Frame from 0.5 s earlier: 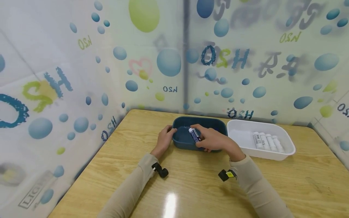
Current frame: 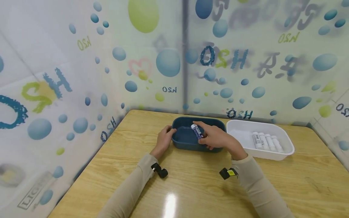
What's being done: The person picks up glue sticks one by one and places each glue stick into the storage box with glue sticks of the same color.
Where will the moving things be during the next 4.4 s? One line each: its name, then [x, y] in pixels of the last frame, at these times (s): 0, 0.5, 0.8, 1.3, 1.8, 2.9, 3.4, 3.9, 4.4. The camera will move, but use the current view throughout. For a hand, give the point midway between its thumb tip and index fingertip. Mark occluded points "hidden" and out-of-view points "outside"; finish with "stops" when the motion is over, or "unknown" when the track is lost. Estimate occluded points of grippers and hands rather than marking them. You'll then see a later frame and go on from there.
dark blue glue stick with white end: [197, 133] [202, 128] [206, 128] [204, 128] [200, 132] [200, 138] stops
right hand: [192, 132] [197, 127] [201, 125] [199, 127] [195, 132] [195, 138] [206, 124] [218, 114] [219, 114]

